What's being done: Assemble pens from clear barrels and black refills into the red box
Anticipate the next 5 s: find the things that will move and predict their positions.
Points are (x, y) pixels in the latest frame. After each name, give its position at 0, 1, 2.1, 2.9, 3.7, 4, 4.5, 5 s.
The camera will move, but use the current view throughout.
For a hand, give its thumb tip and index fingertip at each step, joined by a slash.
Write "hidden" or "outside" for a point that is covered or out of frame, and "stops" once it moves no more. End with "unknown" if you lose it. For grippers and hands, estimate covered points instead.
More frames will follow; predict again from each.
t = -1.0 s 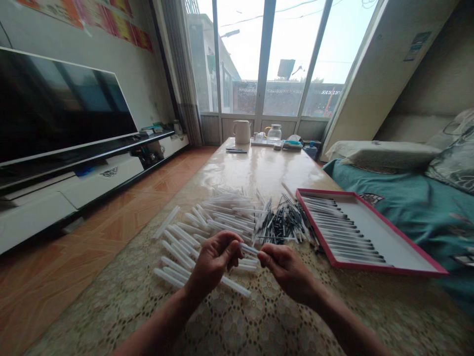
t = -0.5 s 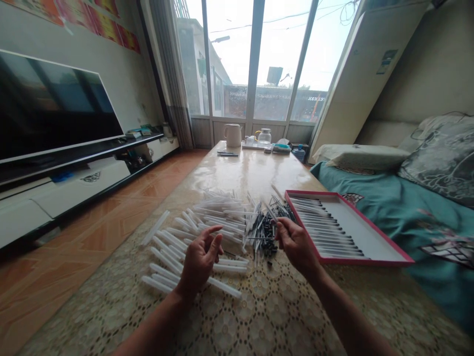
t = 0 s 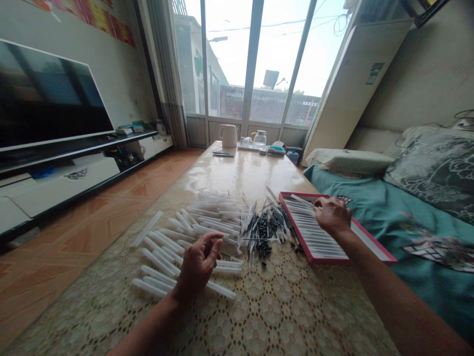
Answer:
clear pen barrel: hidden hidden (226, 266) (228, 266) (214, 235) (217, 236) (226, 242) (214, 238)
black pen refill: hidden hidden hidden (243, 252) (249, 236) (247, 235) (250, 239) hidden
left hand: (222, 242)/(223, 237) (221, 242)/(224, 240) (220, 249)/(222, 254) (218, 270)/(228, 263) (207, 237)/(214, 233) (210, 238)/(216, 234) (223, 247)/(228, 244) (220, 243)/(222, 236)
right hand: (315, 207)/(315, 208) (305, 207)/(303, 203) (247, 255)/(244, 258) (246, 255)/(244, 262) (269, 239)/(263, 237) (269, 239)/(262, 237) (266, 238)/(260, 239) (266, 262)/(266, 263)

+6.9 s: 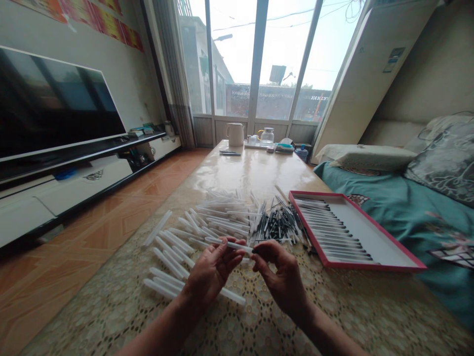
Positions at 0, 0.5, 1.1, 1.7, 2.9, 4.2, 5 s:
left hand: (229, 242)/(232, 240) (228, 242)/(232, 240) (231, 241)/(235, 240) (234, 244)/(237, 243) (233, 243)/(235, 242) (234, 244)/(238, 244) (235, 244)/(239, 247)
right hand: (254, 258)/(254, 254) (255, 257)/(255, 253) (257, 252)/(256, 252) (258, 252)/(258, 262) (259, 253)/(256, 258) (257, 249)/(257, 271) (256, 252)/(255, 271)

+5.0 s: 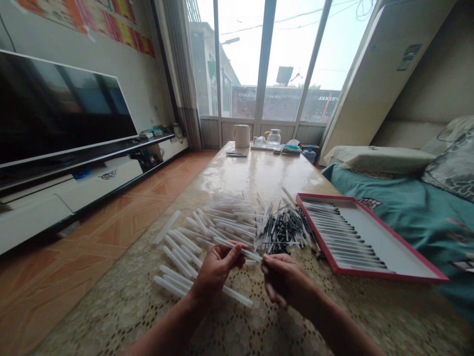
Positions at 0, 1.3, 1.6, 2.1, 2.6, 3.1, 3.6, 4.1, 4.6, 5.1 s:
clear pen barrel: (241, 251) (261, 235) (260, 236) (258, 236) (255, 241) (253, 244) (250, 247) (251, 253) stops
left hand: (243, 246)/(247, 248) (228, 242)/(237, 231) (226, 243)/(234, 241) (227, 246)/(231, 248) (227, 246)/(233, 244) (233, 238)/(235, 236) (235, 238)/(235, 240) (239, 245)/(241, 247) (240, 247)/(241, 248) (239, 241)/(240, 232)
right hand: (264, 254)/(263, 273) (270, 250)/(267, 252) (270, 252)/(266, 253) (268, 252)/(265, 253) (270, 254)/(265, 252) (274, 258)/(266, 252) (269, 259)/(261, 254) (263, 261)/(267, 274) (262, 257)/(263, 279) (262, 254)/(260, 274)

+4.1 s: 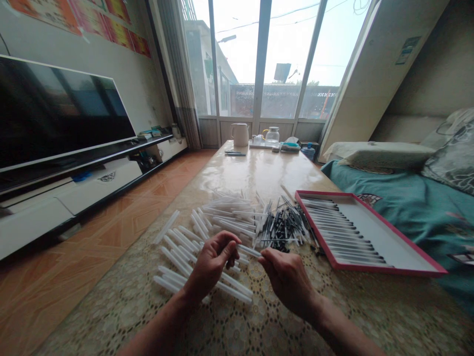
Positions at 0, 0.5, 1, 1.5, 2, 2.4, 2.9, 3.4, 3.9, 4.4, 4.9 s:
clear pen barrel: (250, 251) (249, 253) (249, 251) (298, 202) (322, 204) (317, 202) hidden hidden hidden hidden hidden
clear pen barrel: hidden hidden hidden hidden hidden hidden (232, 250) (234, 242) (222, 226) (220, 235) (229, 241)
black pen refill: hidden hidden hidden hidden hidden hidden (265, 251) (266, 240) (267, 239) (253, 252) (254, 255)
left hand: (237, 243)/(239, 245) (237, 245)/(239, 246) (237, 239)/(238, 230) (236, 240)/(236, 229) (234, 239)/(235, 230) (233, 239)/(234, 231) (228, 252)/(234, 248) (227, 243)/(235, 240) (231, 236)/(230, 230) (220, 230)/(220, 230) (233, 237)/(229, 238)
right hand: (262, 258)/(265, 272) (259, 255)/(262, 277) (259, 252)/(258, 271) (308, 213)/(303, 213) (334, 210)/(330, 208) (325, 204)/(323, 200) (270, 250)/(267, 253) (282, 246)/(274, 240) (281, 241)/(278, 243) (266, 266)/(260, 263) (267, 263)/(263, 255)

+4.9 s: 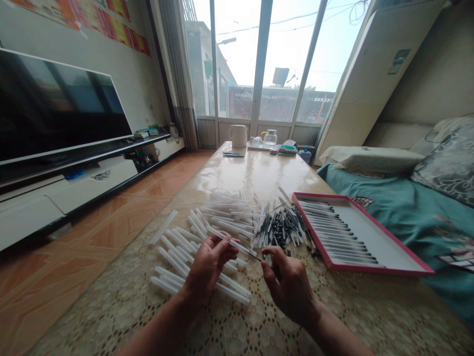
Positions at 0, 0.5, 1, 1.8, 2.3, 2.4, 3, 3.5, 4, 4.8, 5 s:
clear pen barrel: (228, 241) (238, 237) (231, 239) (238, 245) stops
small black pen plug: hidden hidden (273, 251) (262, 250) (263, 251) (264, 251) (265, 252) (265, 253) hidden hidden hidden
left hand: (233, 237)/(229, 238) (225, 239)/(224, 234) (229, 240)/(228, 237) (240, 244)/(237, 242) (241, 245)/(238, 244) (241, 245)/(239, 244) stops
right hand: (265, 264)/(262, 255) (289, 238)/(285, 241) (275, 251)/(274, 251) (264, 256)/(264, 254) (264, 256)/(265, 254) (264, 256)/(265, 255) (266, 255)/(263, 258) (264, 258)/(263, 258) (267, 255)/(267, 268) (266, 255)/(266, 268) (266, 258)/(264, 262)

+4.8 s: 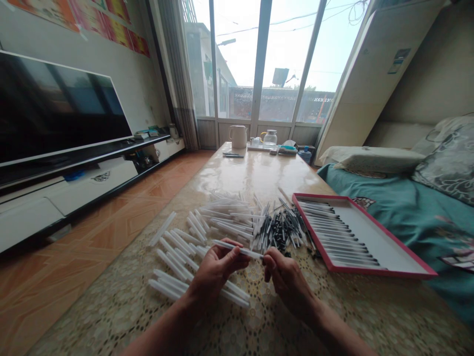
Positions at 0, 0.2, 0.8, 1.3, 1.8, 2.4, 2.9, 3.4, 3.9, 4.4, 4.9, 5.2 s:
clear pen barrel: (239, 248) (239, 248) (250, 245) (255, 243) (254, 244) (254, 245) (252, 251) (249, 256) (251, 260) (281, 222) (321, 204) (321, 208)
clear pen cap: hidden hidden hidden hidden (219, 233) (230, 235) (232, 243) hidden hidden hidden hidden hidden
left hand: (242, 249)/(240, 248) (241, 249)/(240, 248) (238, 248)/(238, 233) (213, 241)/(221, 233) (217, 241)/(225, 235) (228, 236)/(229, 235) (233, 239)/(228, 248) (239, 245)/(237, 256) (240, 250)/(241, 259) (236, 245)/(234, 232) (239, 248)/(238, 238) (238, 248)/(237, 240)
right hand: (266, 258)/(265, 271) (265, 260)/(263, 265) (264, 260)/(260, 263) (267, 258)/(264, 261) (267, 259)/(264, 262) (270, 258)/(266, 256) (270, 264)/(265, 263) (261, 265)/(264, 270) (260, 267)/(266, 284) (288, 233)/(281, 237) (331, 215)/(327, 212) (332, 215)/(327, 213)

